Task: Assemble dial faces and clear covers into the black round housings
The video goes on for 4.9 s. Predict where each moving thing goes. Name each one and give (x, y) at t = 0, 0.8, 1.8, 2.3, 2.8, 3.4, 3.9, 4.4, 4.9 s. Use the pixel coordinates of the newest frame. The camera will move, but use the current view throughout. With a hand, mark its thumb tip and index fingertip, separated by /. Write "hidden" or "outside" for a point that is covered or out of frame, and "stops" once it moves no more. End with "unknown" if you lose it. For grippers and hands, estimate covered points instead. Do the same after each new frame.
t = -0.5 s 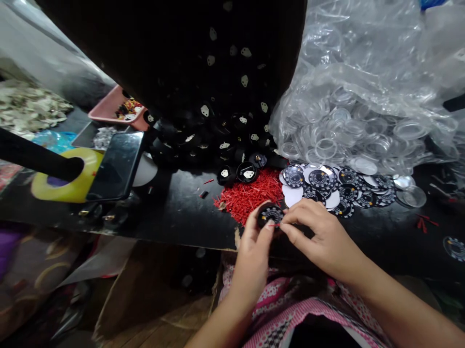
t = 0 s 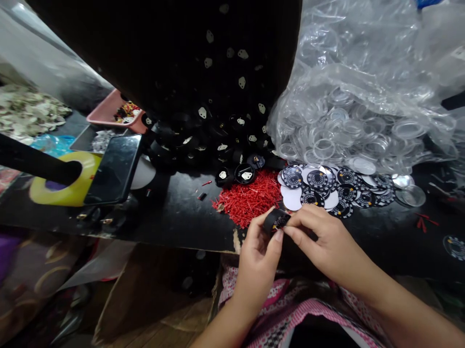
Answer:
black round housing: (275, 221) (279, 223) (279, 217) (290, 230) (241, 265) hidden hidden hidden hidden
black round housing: (224, 177) (224, 177) (224, 177) (224, 177) (224, 177) (214, 175) (253, 232) (269, 222) (279, 222)
black printed dial face: hidden hidden hidden hidden hidden hidden (296, 189) (298, 212) (283, 221)
clear round cover: hidden hidden (322, 151) (288, 227) (242, 260) hidden hidden hidden hidden
left hand: (280, 227)/(277, 214) (274, 222)/(279, 213) (269, 213)/(278, 206) (294, 233)/(291, 211) (241, 268)/(241, 246) (223, 177)/(209, 163) (255, 227)/(254, 220) (258, 215)/(269, 208) (276, 228)/(276, 209)
right hand: (287, 226)/(291, 239) (288, 221)/(287, 230) (330, 160)/(320, 149) (290, 209)/(290, 220) (279, 218)/(277, 226) (296, 206)/(292, 208) (297, 191)/(298, 187) (299, 205)/(294, 198) (287, 213)/(295, 216)

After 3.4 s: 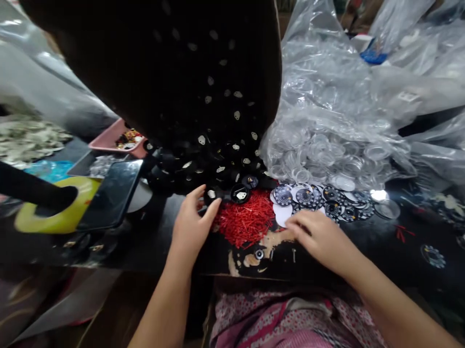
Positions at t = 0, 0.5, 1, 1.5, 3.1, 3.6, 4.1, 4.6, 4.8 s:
black round housing: (212, 196) (249, 250) (264, 240) (273, 239) (259, 235) (263, 239) (262, 236) (270, 234) (272, 237)
black printed dial face: hidden (287, 207) (290, 229) (276, 239) (262, 234) (268, 240) (267, 236) (271, 237) (273, 238)
small red needle: hidden hidden hidden hidden (263, 242) (265, 240) (267, 239) (272, 238) (273, 237)
left hand: (220, 198)/(207, 185) (250, 246)/(250, 239) (253, 234)/(264, 226) (271, 245)/(270, 227) (259, 239)/(256, 223) (268, 246)/(265, 234) (270, 244)/(267, 226) (269, 240)/(268, 225) (263, 238)/(266, 223)
right hand: (288, 223)/(285, 226) (289, 208)/(289, 205) (290, 222)/(286, 216) (280, 230)/(287, 233) (269, 240)/(271, 248) (275, 244)/(282, 257) (276, 242)/(276, 247) (280, 230)/(281, 239) (301, 185)/(297, 173)

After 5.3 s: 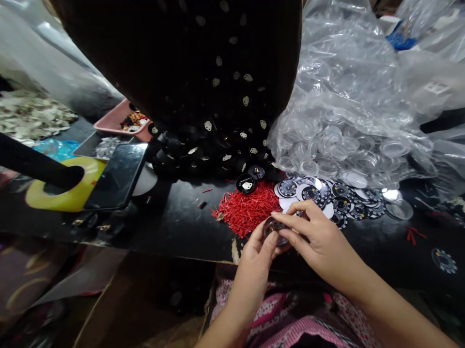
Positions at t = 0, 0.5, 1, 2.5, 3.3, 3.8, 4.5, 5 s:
black round housing: (276, 232) (280, 245) hidden hidden hidden hidden hidden hidden
black round housing: (246, 184) (246, 184) (246, 184) (281, 231) (267, 251) (263, 239) (274, 230) (274, 242)
black printed dial face: hidden hidden hidden (284, 227) (269, 251) (264, 239) (277, 231) hidden
clear round cover: (276, 229) (281, 243) hidden hidden hidden hidden hidden hidden
small red needle: hidden hidden hidden hidden hidden (275, 227) (278, 237) (277, 233)
left hand: (276, 229)/(279, 215) (287, 251)/(283, 227) (221, 224)/(217, 205) (274, 231)/(274, 215) (274, 256)/(270, 240) (259, 239)/(259, 229) (278, 238)/(275, 222) (277, 245)/(274, 231)
right hand: (287, 227)/(273, 216) (277, 218)/(283, 242) (257, 252)/(259, 260) (288, 225)/(289, 223) (293, 239)/(285, 237) (281, 232)/(282, 234) (285, 236)/(286, 245) (285, 243)/(285, 255)

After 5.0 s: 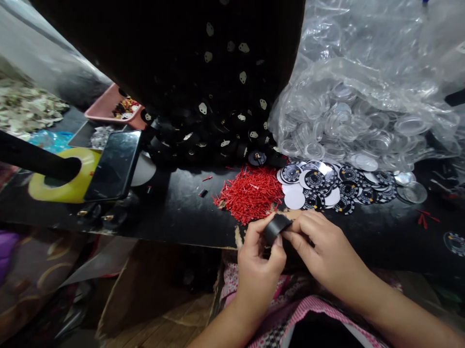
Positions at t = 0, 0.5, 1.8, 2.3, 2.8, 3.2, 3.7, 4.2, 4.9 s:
black round housing: (276, 228) (277, 216) hidden (283, 236) hidden hidden hidden hidden hidden
black round housing: hidden hidden hidden hidden hidden hidden (262, 166) (278, 231) (269, 215)
left hand: (280, 232)/(277, 217) (280, 223)/(277, 205) unknown
right hand: (288, 229)/(288, 241) (285, 219)/(284, 223) unknown

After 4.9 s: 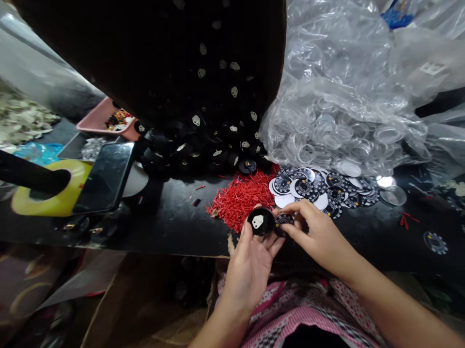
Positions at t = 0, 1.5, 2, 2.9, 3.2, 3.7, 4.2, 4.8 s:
black round housing: (260, 222) (274, 233) (249, 242) (261, 228) (265, 223) (266, 229) (264, 225) (265, 224)
black printed dial face: (284, 220) (276, 232) hidden hidden (265, 222) stops
left hand: (247, 216)/(263, 208) (276, 235)/(277, 220) (246, 253)/(250, 232) unknown
right hand: (285, 224)/(280, 216) (285, 231)/(278, 223) (288, 224)/(280, 224) (275, 225)/(278, 231) (273, 229)/(275, 237) (277, 235)/(280, 246) (277, 231)/(276, 233) (289, 195)/(287, 195)

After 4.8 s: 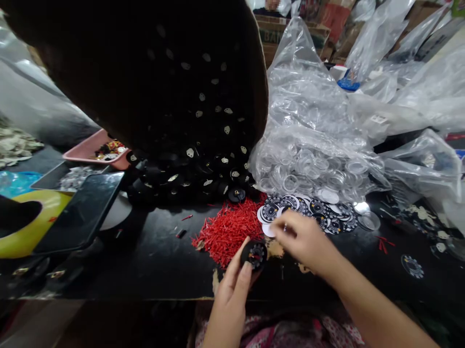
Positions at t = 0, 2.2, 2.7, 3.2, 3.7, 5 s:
black round housing: hidden hidden hidden (196, 188) (261, 269) (256, 252)
right hand: (276, 223)/(274, 224) (257, 283)/(258, 299) (279, 265)/(280, 281) (272, 266)/(271, 278) (264, 264)/(264, 263) (282, 242)/(277, 235)

